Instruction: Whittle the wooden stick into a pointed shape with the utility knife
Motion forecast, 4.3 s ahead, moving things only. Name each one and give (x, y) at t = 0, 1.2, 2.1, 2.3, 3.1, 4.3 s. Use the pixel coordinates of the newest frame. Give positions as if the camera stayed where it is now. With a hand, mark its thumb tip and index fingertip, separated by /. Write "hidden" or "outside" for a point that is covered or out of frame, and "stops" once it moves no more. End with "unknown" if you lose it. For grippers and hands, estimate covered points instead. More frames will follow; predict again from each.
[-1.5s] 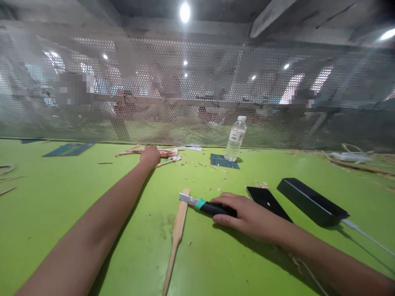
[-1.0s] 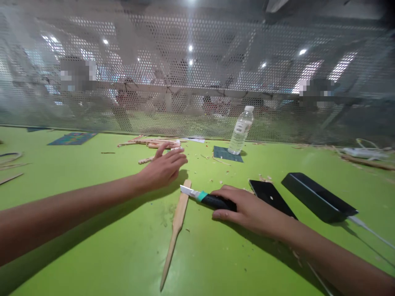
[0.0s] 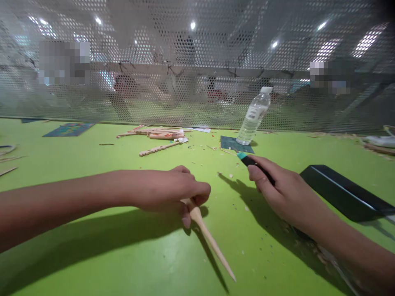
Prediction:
tapered wooden stick: (197, 217) (191, 223) (186, 219) (189, 216) (189, 217) (190, 214)
black and teal utility knife: (248, 161) (240, 171) (232, 194) (230, 195) (225, 212) (226, 209)
left hand: (194, 220)/(196, 216) (210, 225)/(219, 205) (190, 179)/(206, 209) (217, 199)/(208, 220) (224, 216)/(203, 251) (220, 207)/(208, 232)
right hand: (249, 166)/(242, 159) (241, 180)/(234, 164) (231, 204)/(223, 193) (229, 206)/(218, 184) (225, 224)/(215, 196) (225, 220)/(215, 196)

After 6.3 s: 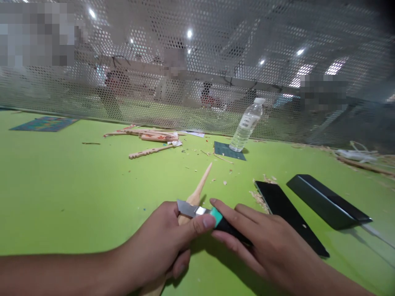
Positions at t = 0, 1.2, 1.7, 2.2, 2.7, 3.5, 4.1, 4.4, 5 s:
tapered wooden stick: (183, 222) (183, 220) (184, 217) (187, 216) (188, 215) (184, 220) (183, 221) (184, 219) (184, 223)
black and teal utility knife: (220, 220) (219, 220) (235, 191) (235, 191) (228, 202) (223, 218) (221, 224) (224, 214) (225, 221)
left hand: (220, 221)/(203, 248) (216, 214)/(203, 237) (215, 208)/(199, 227) (209, 208)/(202, 221) (206, 202)/(208, 224) (212, 218)/(207, 223) (218, 216)/(197, 249) (214, 207)/(200, 247) (220, 221)/(203, 251)
right hand: (219, 237)/(209, 205) (219, 235)/(210, 206) (232, 206)/(229, 176) (233, 202)/(228, 182) (229, 212)/(219, 196) (223, 229)/(209, 207) (221, 241)/(212, 210) (226, 229)/(218, 197) (227, 236)/(213, 209)

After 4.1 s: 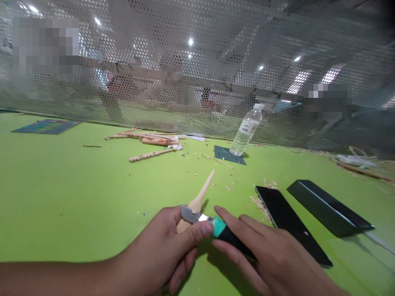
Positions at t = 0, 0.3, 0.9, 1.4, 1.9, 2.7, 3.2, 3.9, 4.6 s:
black and teal utility knife: (223, 230) (226, 220) (227, 228) (225, 222) (227, 224) (233, 203) (224, 219) (226, 222) (236, 206)
left hand: (220, 222)/(198, 256) (215, 213)/(201, 254) (222, 228)/(205, 258) (212, 213)/(192, 261) (221, 223)/(209, 246) (221, 216)/(210, 230) (216, 208)/(205, 234) (218, 222)/(215, 235) (213, 213)/(204, 236)
right hand: (223, 248)/(213, 215) (228, 236)/(220, 202) (229, 243)/(214, 214) (226, 243)/(218, 209) (229, 236)/(215, 209) (234, 215)/(224, 192) (224, 234)/(214, 207) (225, 236)/(210, 214) (235, 220)/(228, 192)

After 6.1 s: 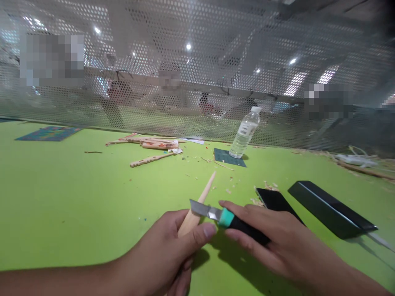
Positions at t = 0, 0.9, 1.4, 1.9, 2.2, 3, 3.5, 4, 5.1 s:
black and teal utility knife: (230, 220) (237, 206) (233, 224) (229, 238) (228, 235) (229, 235) (243, 203) (239, 203) (230, 238)
left hand: (218, 222)/(213, 237) (214, 224)/(198, 250) (221, 232)/(211, 249) (232, 246)/(220, 254) (225, 231)/(206, 255) (231, 239)/(216, 258) (213, 221)/(197, 250) (211, 222)/(190, 259) (230, 238)/(213, 262)
right hand: (231, 231)/(216, 209) (237, 216)/(227, 192) (235, 236)/(218, 209) (232, 253)/(212, 222) (231, 252)/(216, 216) (230, 251)/(212, 223) (241, 215)/(233, 189) (239, 214)/(229, 192) (233, 251)/(213, 223)

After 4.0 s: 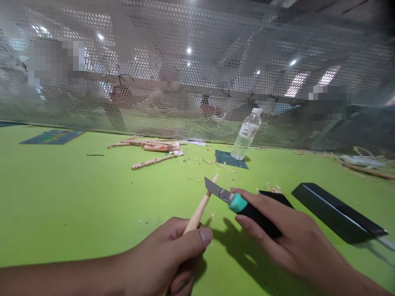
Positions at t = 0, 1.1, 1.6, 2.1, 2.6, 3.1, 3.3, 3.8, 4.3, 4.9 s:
tapered wooden stick: (190, 230) (190, 237) (191, 234) (191, 238) (190, 230) (190, 235) (189, 238) (191, 239) (191, 240) (192, 236)
black and teal utility knife: (242, 206) (233, 243) (231, 232) (233, 240) (240, 209) (236, 217) (230, 241) (231, 242) (229, 243) (233, 231)
left hand: (213, 226)/(192, 265) (233, 244)/(216, 268) (222, 225)/(206, 255) (235, 245)/(219, 262) (214, 223)/(199, 250) (224, 233)/(206, 250) (231, 241)/(218, 265) (233, 242)/(214, 262) (235, 237)/(213, 265) (226, 231)/(218, 257)
right hand: (242, 218)/(231, 195) (237, 256)/(215, 227) (236, 246)/(220, 212) (234, 252)/(213, 224) (240, 224)/(231, 192) (239, 229)/(222, 202) (235, 257)/(213, 224) (236, 255)/(213, 225) (233, 257)/(214, 225) (239, 243)/(218, 220)

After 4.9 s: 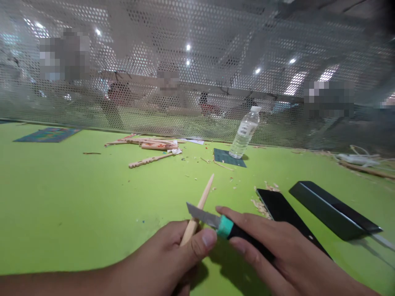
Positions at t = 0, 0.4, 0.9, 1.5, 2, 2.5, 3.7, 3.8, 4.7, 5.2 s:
black and teal utility knife: (230, 229) (227, 237) (231, 227) (227, 235) (234, 210) (225, 238) (226, 226) (229, 221) (232, 214) (229, 218)
left hand: (222, 230)/(214, 256) (225, 230)/(209, 260) (213, 224)/(204, 256) (219, 229)/(204, 254) (217, 226)/(215, 253) (222, 234)/(208, 254) (215, 224)/(208, 244) (208, 218)/(209, 241) (202, 206)/(186, 243) (207, 223)/(195, 238)
right hand: (235, 242)/(215, 218) (229, 248)/(211, 220) (233, 238)/(216, 214) (229, 256)/(214, 218) (237, 220)/(224, 193) (227, 252)/(209, 225) (231, 237)/(214, 214) (233, 233)/(218, 210) (236, 224)/(223, 203) (232, 229)/(218, 209)

